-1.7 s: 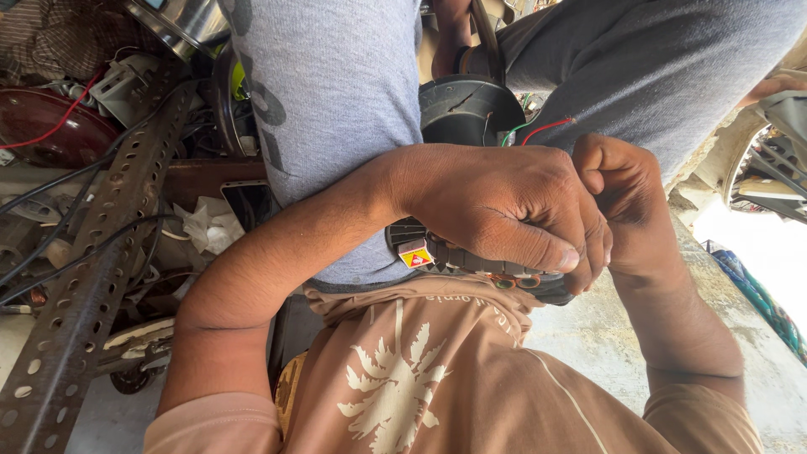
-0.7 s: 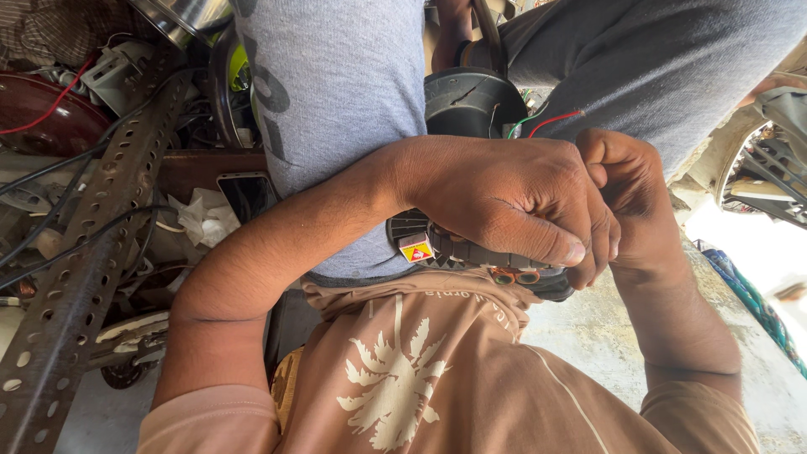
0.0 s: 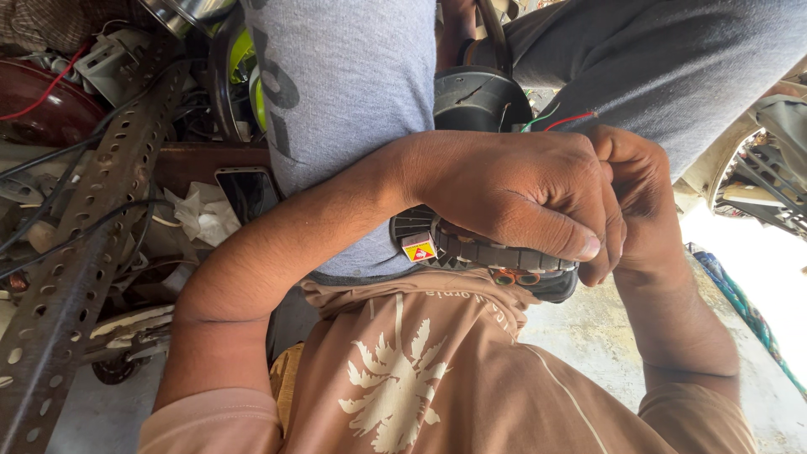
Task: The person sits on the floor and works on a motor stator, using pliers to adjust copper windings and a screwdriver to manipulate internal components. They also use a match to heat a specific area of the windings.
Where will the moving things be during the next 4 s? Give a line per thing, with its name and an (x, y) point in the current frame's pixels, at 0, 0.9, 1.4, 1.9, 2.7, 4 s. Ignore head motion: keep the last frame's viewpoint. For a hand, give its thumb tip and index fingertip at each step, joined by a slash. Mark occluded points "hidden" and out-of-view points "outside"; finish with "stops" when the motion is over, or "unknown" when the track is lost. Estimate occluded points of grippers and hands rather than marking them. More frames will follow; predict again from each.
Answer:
left hand: (583, 261)/(588, 283) (575, 251)/(575, 275) (574, 251)/(572, 273) (583, 252)/(579, 269) (580, 248)/(580, 267) (590, 264)/(597, 287)
right hand: (559, 223)/(582, 199) (564, 199)/(568, 176) (559, 200)/(572, 179) (561, 190)/(575, 176) (556, 184)/(571, 180) (572, 198)/(588, 162)

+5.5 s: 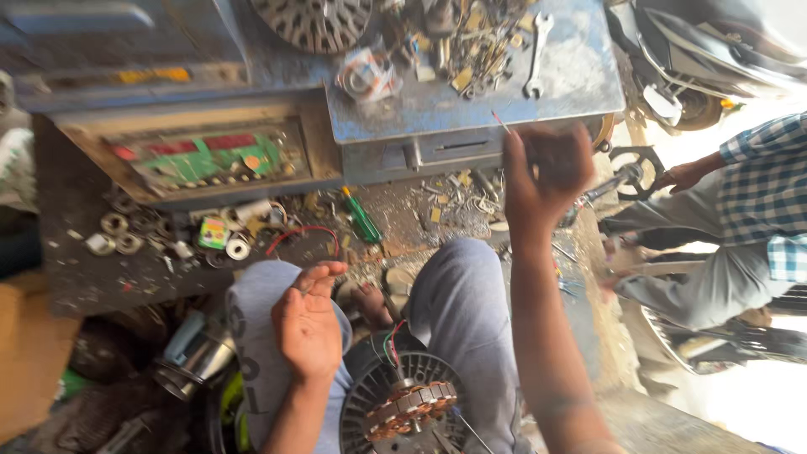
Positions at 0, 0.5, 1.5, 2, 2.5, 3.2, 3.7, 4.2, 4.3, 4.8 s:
copper-wound motor stator with shaft and lead wires: (411, 409) (411, 409) (375, 302) (371, 277) (386, 287) (386, 283) (386, 285) (387, 281) (391, 279) (397, 278)
left hand: (290, 295)/(321, 273) (270, 292)/(294, 258) (361, 332)/(338, 300) (348, 311)/(335, 272) (399, 324)/(376, 326) (397, 325)/(407, 315) (384, 336)/(382, 330) (395, 317)/(392, 309) (393, 314)/(390, 308) (388, 304)/(383, 298)
right hand: (509, 135)/(534, 142) (512, 182)/(527, 184) (416, 289)/(411, 269) (423, 271)/(427, 253) (399, 319)/(409, 307) (427, 305)/(424, 296) (403, 308)/(403, 302) (412, 301)/(418, 293) (413, 301)/(419, 294) (419, 301)/(423, 294)

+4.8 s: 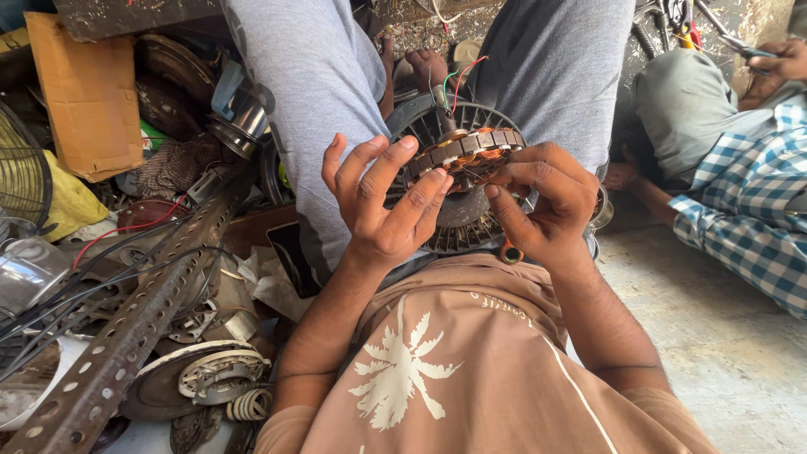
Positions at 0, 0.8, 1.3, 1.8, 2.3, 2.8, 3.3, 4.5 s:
copper-wound motor stator with shaft and lead wires: (465, 151) (471, 152) (462, 148) (452, 155) (457, 150) (454, 149) (463, 153) (472, 188)
left hand: (449, 181)/(443, 173) (458, 167)/(457, 160) (457, 196)/(458, 186) (454, 176)/(461, 174) (455, 183)/(458, 182) (450, 165)/(459, 157) (421, 149)/(413, 85) (477, 259)/(404, 161)
right hand: (490, 183)/(499, 175) (479, 189)/(485, 182) (497, 176)/(502, 154) (450, 157)/(449, 143) (476, 151)/(480, 139) (470, 183)/(474, 173) (524, 172)/(519, 116) (476, 232)/(496, 222)

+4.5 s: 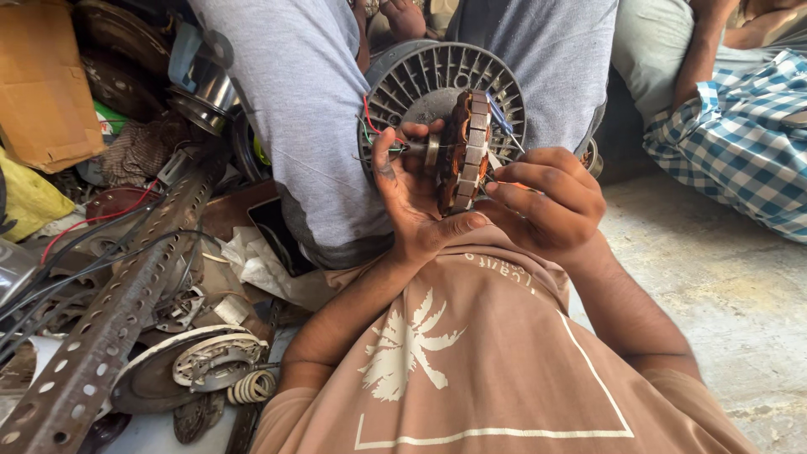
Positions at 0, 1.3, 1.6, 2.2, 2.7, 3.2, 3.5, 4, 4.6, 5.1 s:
right hand: (474, 198)/(495, 186) (470, 187)/(485, 183) (468, 196)/(481, 181) (513, 176)/(524, 154) (478, 190)/(485, 184) (488, 185)/(502, 167) (484, 200)/(490, 187) (480, 181)/(495, 175) (513, 186)/(498, 166) (489, 198)/(495, 188)

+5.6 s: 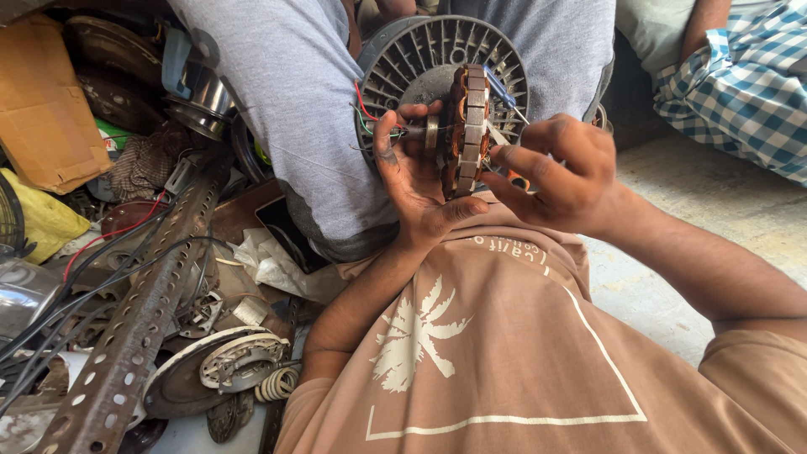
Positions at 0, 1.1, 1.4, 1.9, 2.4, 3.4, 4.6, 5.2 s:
copper-wound motor stator with shaft and lead wires: (467, 132) (443, 144) (438, 146) (445, 147) (445, 145) (442, 148) (450, 145) (461, 141)
left hand: (477, 219)/(390, 114) (454, 225)/(361, 123) (453, 224)/(357, 126) (457, 227)/(364, 124) (458, 226)/(366, 121) (454, 226)/(365, 124) (463, 221)/(375, 120) (473, 220)/(386, 119)
right hand: (484, 177)/(502, 151) (473, 195)/(476, 181) (483, 188)/(477, 154) (474, 197)/(476, 183) (478, 179)/(491, 165) (468, 195)/(474, 177) (481, 205)/(484, 170) (516, 186)/(508, 164)

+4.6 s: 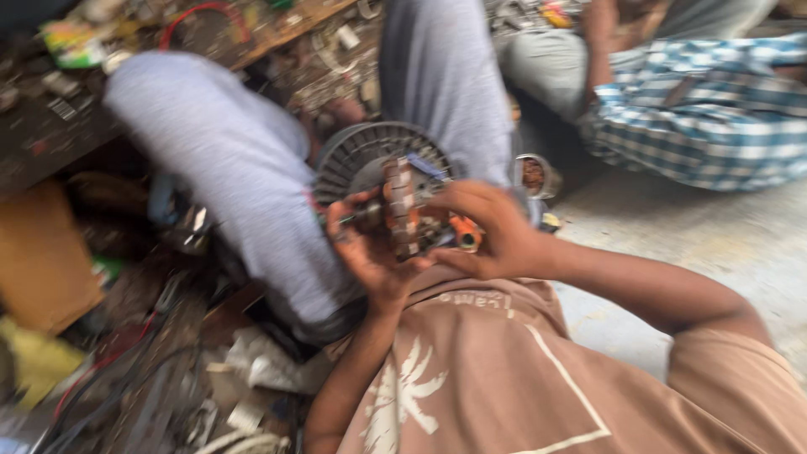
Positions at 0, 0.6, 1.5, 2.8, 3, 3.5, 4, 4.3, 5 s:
right hand: (437, 252)/(432, 223) (463, 231)/(451, 214) (450, 237)/(452, 229) (446, 237)/(444, 229) (453, 228)/(435, 230) (454, 232)/(446, 234) (449, 231)/(446, 233) (442, 245)/(441, 219) (443, 230)/(449, 217)

